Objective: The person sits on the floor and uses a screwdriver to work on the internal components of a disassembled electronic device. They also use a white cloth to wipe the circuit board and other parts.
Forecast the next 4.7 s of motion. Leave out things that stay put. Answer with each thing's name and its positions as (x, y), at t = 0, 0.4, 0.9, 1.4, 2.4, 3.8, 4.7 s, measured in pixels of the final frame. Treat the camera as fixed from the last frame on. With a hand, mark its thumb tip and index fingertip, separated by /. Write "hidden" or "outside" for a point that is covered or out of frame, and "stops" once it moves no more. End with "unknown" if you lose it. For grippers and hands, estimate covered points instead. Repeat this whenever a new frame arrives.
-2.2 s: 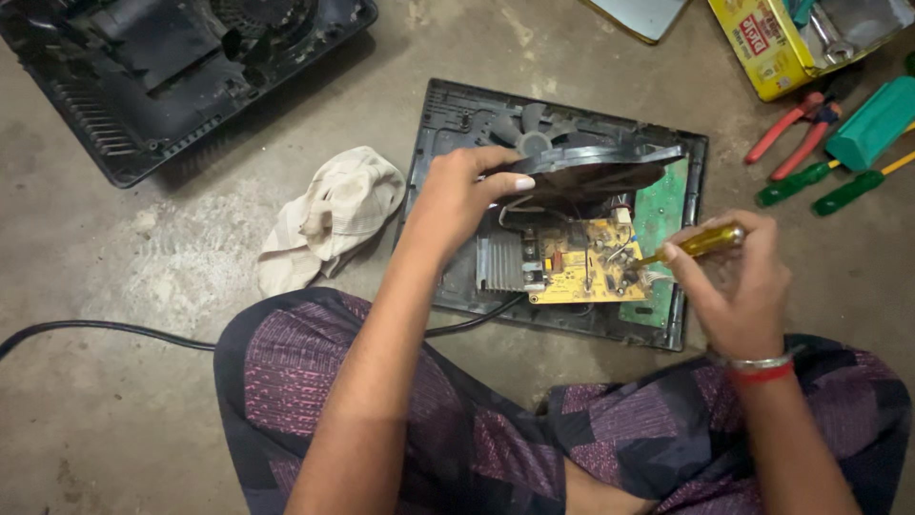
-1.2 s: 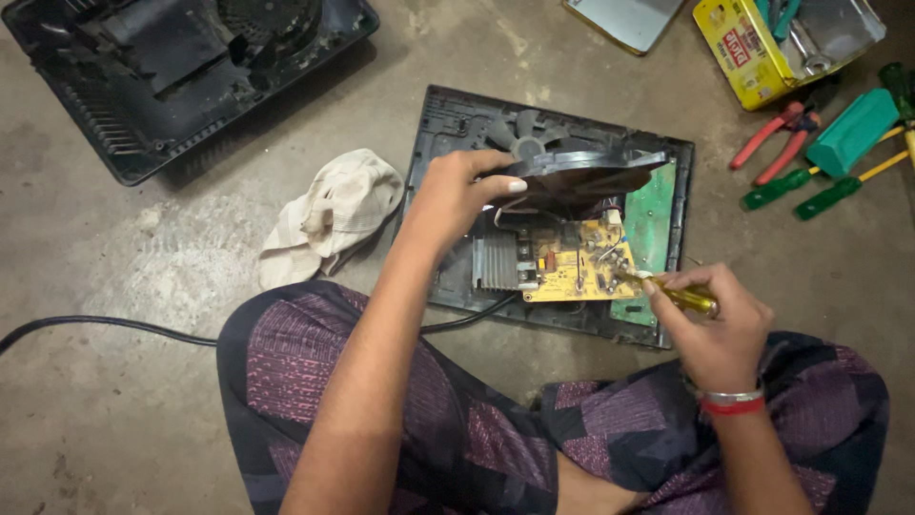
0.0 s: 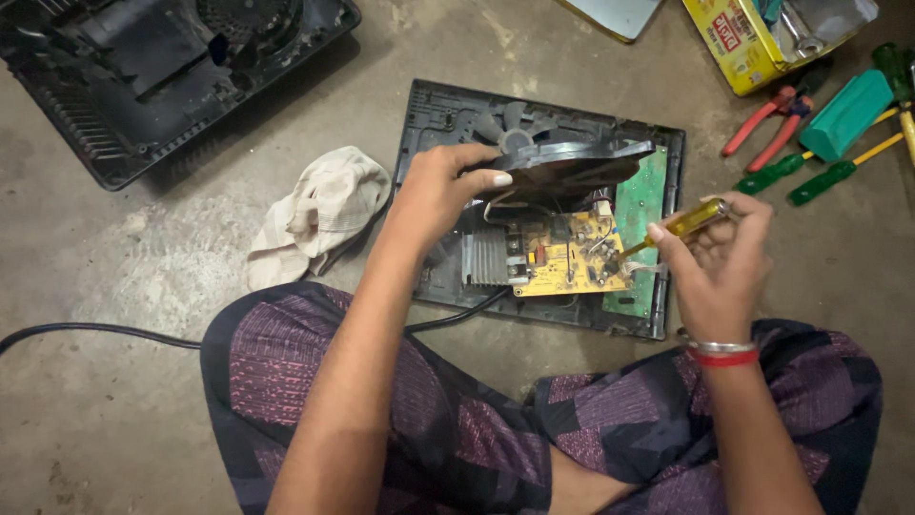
yellow-handled screwdriver: (675, 229) (658, 224) (654, 224) (654, 227) (683, 226) (672, 316) (638, 350)
right hand: (660, 230)/(712, 202) (643, 223)/(692, 198) (636, 225)/(684, 200) (637, 223)/(684, 204) (674, 226)/(720, 199) (650, 309)/(689, 304) (628, 350)/(635, 340)

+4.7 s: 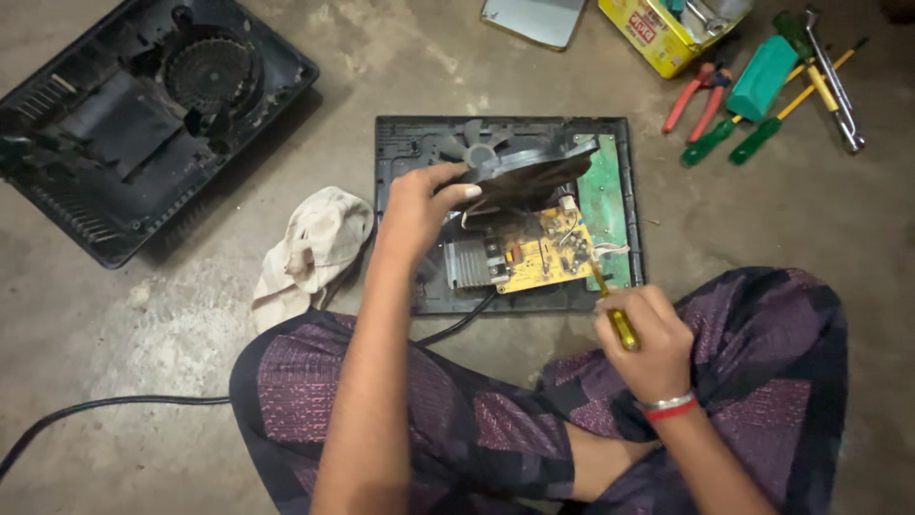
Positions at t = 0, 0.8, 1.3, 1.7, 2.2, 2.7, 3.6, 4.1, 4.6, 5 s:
yellow-handled screwdriver: (612, 308) (615, 295) (645, 193) (639, 194) (632, 213) (621, 219) (597, 237) (588, 236) (602, 230) (599, 228)
left hand: (473, 188)/(462, 166) (473, 200)/(464, 179) (472, 200)/(465, 181) (471, 206)/(465, 184) (474, 203)/(467, 182) (479, 201)/(472, 180) stops
right hand: (604, 309)/(607, 299) (605, 290)/(612, 284) (639, 192)/(671, 168) (630, 194)/(665, 178) (621, 209)/(650, 207) (610, 215)/(636, 215) (585, 231)/(601, 231) (576, 229)/(589, 229) (590, 226)/(608, 227) (587, 224)/(603, 224)

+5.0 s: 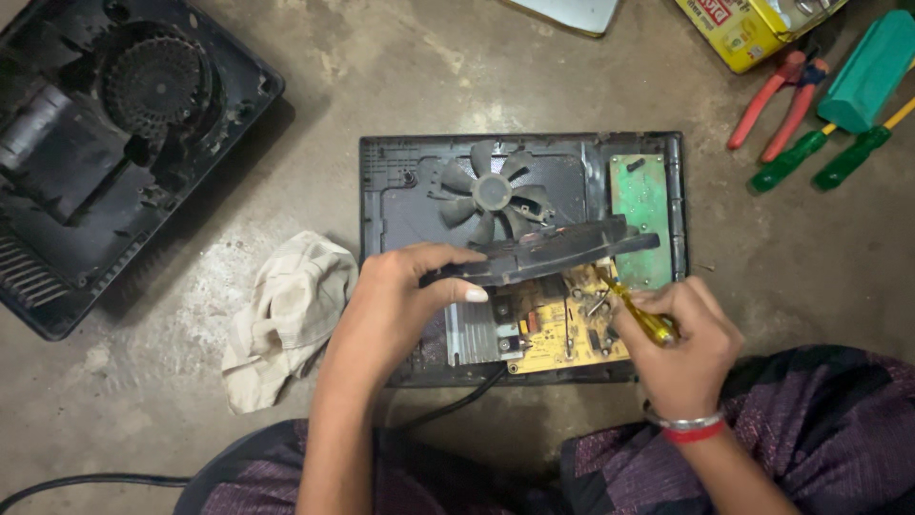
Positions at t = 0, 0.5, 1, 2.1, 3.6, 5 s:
yellow-handled screwdriver: (640, 312) (642, 313) (646, 301) (609, 313) (548, 400) (554, 376)
right hand: (624, 302)/(647, 308) (629, 309)/(649, 312) (623, 295)/(646, 297) (609, 320)/(623, 317) (536, 415)/(556, 420) (544, 375)/(553, 382)

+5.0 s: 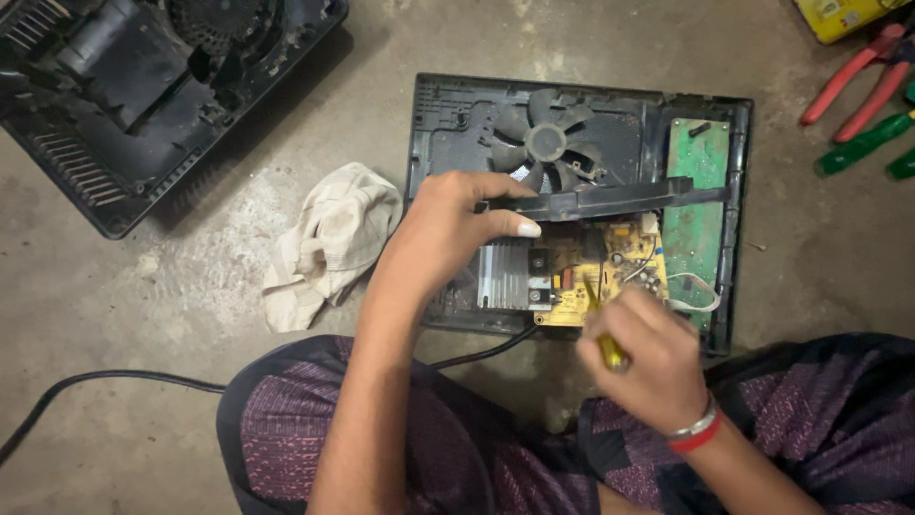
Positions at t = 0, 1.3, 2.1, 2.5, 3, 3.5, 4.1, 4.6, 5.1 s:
yellow-handled screwdriver: (602, 328) (604, 342) (547, 352) (849, 209) (756, 209) (736, 223) (692, 226) (669, 240) (650, 244)
left hand: (529, 230)/(528, 193) (530, 228)/(526, 190) (530, 232)/(525, 191) (532, 217)/(526, 179) (523, 212)/(512, 171) (518, 212)/(516, 177) (526, 216)/(521, 180) stops
right hand: (590, 326)/(601, 332) (590, 338)/(599, 340) (556, 357)/(516, 311) (866, 198)/(903, 187) (761, 201)/(805, 189) (738, 214)/(786, 198) (698, 228)/(728, 207) (666, 242)/(689, 224) (661, 250)/(675, 231)

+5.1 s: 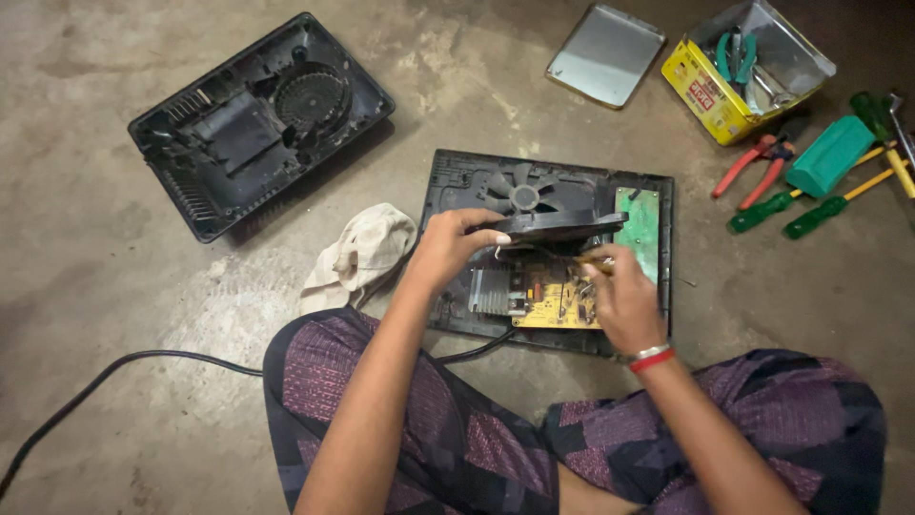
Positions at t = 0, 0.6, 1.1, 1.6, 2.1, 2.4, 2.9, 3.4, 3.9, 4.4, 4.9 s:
yellow-handled screwdriver: (586, 262) (643, 272) (636, 267) (624, 276) (707, 259) (708, 259) (709, 266) (715, 272) (710, 266) (654, 263) (657, 272)
right hand: (593, 266)/(601, 252) (657, 261)/(671, 248) (640, 258)/(651, 241) (623, 265)/(637, 253) (739, 237)/(741, 239) (739, 235)/(738, 242) (739, 247)/(738, 250) (749, 258)/(740, 263) (739, 250)/(738, 259) (661, 253)/(668, 237) (662, 259)/(670, 244)

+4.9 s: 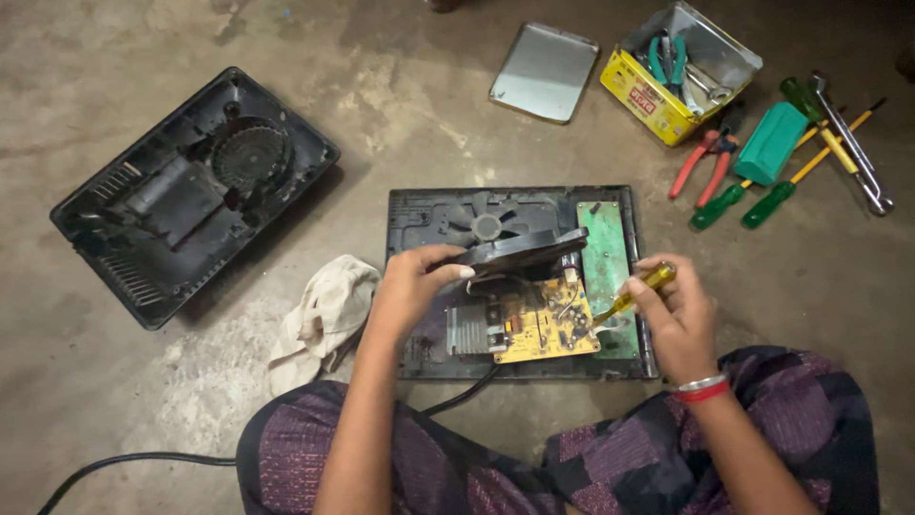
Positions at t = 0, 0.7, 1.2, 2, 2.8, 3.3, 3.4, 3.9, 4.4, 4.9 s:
yellow-handled screwdriver: (633, 295) (630, 290) (636, 277) (622, 281) (630, 284) (657, 281) (641, 291) (641, 290) (647, 280) (634, 267)
right hand: (636, 282)/(642, 265) (634, 281)/(641, 265) (642, 264)/(653, 250) (622, 274)/(632, 259) (635, 275)/(647, 262) (665, 261)/(680, 251) (649, 270)/(660, 255) (652, 267)/(662, 255) (647, 267)/(664, 258) (643, 257)/(662, 248)

